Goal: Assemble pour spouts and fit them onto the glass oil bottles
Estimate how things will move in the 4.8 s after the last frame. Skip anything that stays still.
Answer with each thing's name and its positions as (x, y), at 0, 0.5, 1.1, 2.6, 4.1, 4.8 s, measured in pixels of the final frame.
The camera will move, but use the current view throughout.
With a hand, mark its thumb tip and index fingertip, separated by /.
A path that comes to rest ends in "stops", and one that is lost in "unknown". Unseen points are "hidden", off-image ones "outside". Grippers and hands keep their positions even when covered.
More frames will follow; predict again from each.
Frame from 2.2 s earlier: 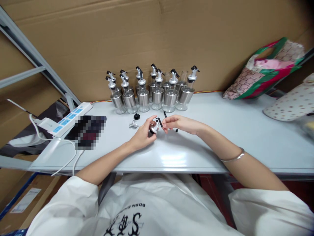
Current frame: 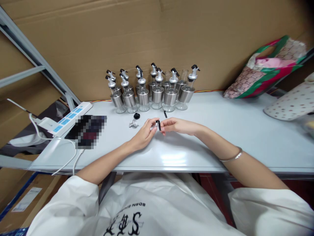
left hand: (156, 128)/(160, 119) (156, 127)/(160, 122) (156, 129)/(159, 124) (156, 131)/(157, 131) (153, 128)/(155, 124) (154, 129)/(153, 127)
right hand: (160, 132)/(164, 133) (159, 130)/(161, 132) (157, 131)/(160, 131) (161, 135)/(160, 129) (164, 124)/(162, 124) (162, 125)/(161, 125)

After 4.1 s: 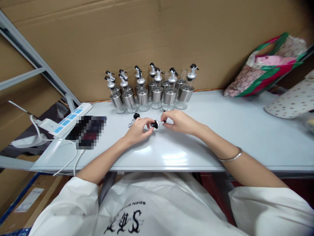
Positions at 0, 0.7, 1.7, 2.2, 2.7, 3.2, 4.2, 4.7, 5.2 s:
silver pour spout: (156, 125) (157, 125) (159, 115) (175, 102) (173, 105) (169, 98) (171, 94) (160, 105) (160, 108)
glass oil bottle with steel sleeve: (165, 85) (165, 85) hidden hidden (164, 77) (151, 58) (159, 128) (156, 130) (156, 131)
left hand: (152, 128)/(154, 124) (154, 128)/(152, 127) (155, 123)/(156, 122) (165, 66)/(169, 57) (162, 70)/(167, 65) (156, 6)/outside (167, 123)/(171, 111) (151, 96)/(162, 119) (158, 91)/(163, 118)
right hand: (164, 124)/(162, 124) (162, 125)/(161, 125) (155, 117)/(151, 113) (170, 104)/(168, 98) (170, 108)/(166, 100) (166, 102)/(163, 94) (164, 99)/(162, 95) (163, 105)/(146, 99) (162, 113)/(149, 103)

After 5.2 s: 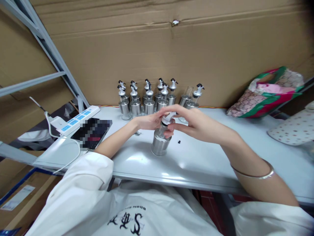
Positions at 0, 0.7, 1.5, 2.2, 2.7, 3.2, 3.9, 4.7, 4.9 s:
silver pour spout: (167, 119) (167, 119) (165, 122) (168, 118) (191, 89) (183, 93) (179, 91) stops
black spout lever: hidden (172, 112) (168, 116) (171, 112) (195, 83) (186, 88) (181, 85) stops
glass oil bottle with steel sleeve: (160, 141) (160, 141) (159, 142) (163, 139) (180, 108) (176, 109) stops
silver pour spout: (138, 133) (138, 133) (138, 133) (138, 133) (138, 133) (138, 133) (146, 136) (156, 139) (158, 140)
left hand: (167, 105)/(169, 129) (164, 116)/(166, 133) (162, 122)/(165, 132) (165, 117)/(174, 126) (160, 114)/(164, 112) (138, 124)/(146, 119) (142, 131)/(143, 125) (162, 142)/(159, 136) (164, 141)/(154, 148)
right hand: (169, 124)/(157, 114) (167, 120)/(170, 132) (164, 129)/(166, 135) (160, 129)/(165, 124) (182, 94)/(183, 89) (181, 99)/(180, 94) (178, 106)/(175, 106) (161, 141)/(160, 136) (158, 151)/(158, 139)

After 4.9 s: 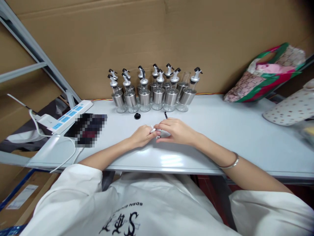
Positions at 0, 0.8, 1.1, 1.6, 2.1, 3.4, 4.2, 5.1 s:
silver pour spout: (154, 131) (154, 132) (154, 132) (158, 131) (160, 130) (160, 127) (160, 126) (159, 129)
left hand: (161, 131)/(152, 139) (155, 125)/(148, 143) (154, 123)/(150, 144) (160, 130)/(157, 136) (162, 134)/(157, 139) (159, 131)/(159, 133) (159, 129)/(160, 131) (156, 130)/(158, 133)
right hand: (156, 142)/(155, 130) (159, 134)/(154, 131) (160, 131)/(154, 131) (160, 125)/(161, 126) (160, 125)/(161, 129) (165, 125)/(160, 125) (165, 124)/(167, 123) (164, 125)/(165, 126)

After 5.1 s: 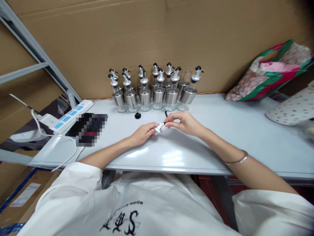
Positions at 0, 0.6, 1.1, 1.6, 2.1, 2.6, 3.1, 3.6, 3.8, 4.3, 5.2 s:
silver pour spout: (159, 128) (160, 129) (159, 124) (160, 124) (162, 118) (161, 119) (161, 122) (160, 121) (159, 122) (161, 121) (161, 124)
black round stopper: (138, 115) (138, 115) (138, 116) (139, 117) (147, 117) (154, 119) (155, 122) (155, 121) (154, 122) (158, 123) (159, 126)
left hand: (157, 129)/(159, 133) (157, 132)/(159, 133) (141, 116)/(144, 113) (136, 115)/(137, 115) (144, 117)/(142, 118) (151, 120)/(148, 122) (153, 123)/(150, 125) (153, 121)/(151, 123) (153, 121)/(151, 123) (156, 125)/(153, 128) (161, 127)/(157, 124)
right hand: (165, 125)/(166, 126) (161, 127)/(159, 124) (162, 124)/(162, 122) (163, 123)/(162, 121) (165, 120)/(167, 118) (165, 122)/(166, 120) (164, 124)/(165, 124) (164, 123)/(167, 125) (163, 125)/(165, 126) (164, 121)/(160, 120) (162, 128)/(159, 123)

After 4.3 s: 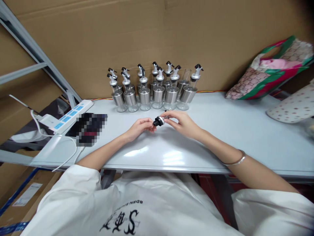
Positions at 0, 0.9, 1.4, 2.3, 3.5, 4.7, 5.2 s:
silver pour spout: (161, 120) (160, 123) (160, 124) (159, 126) (158, 129) (159, 123) (156, 122)
black round stopper: (158, 122) (159, 125) (158, 126) (158, 128) (157, 131) (158, 126) (156, 126)
left hand: (155, 124)/(153, 127) (160, 126)/(156, 123) (160, 130)/(155, 126) (159, 134)/(153, 128) (157, 136)/(152, 130) (157, 130)/(157, 123) (158, 131)/(158, 123)
right hand: (164, 120)/(159, 119) (161, 128)/(159, 123) (161, 129)/(159, 125) (161, 133)/(159, 129) (161, 135)/(161, 133) (161, 130)/(163, 126) (160, 130)/(160, 127)

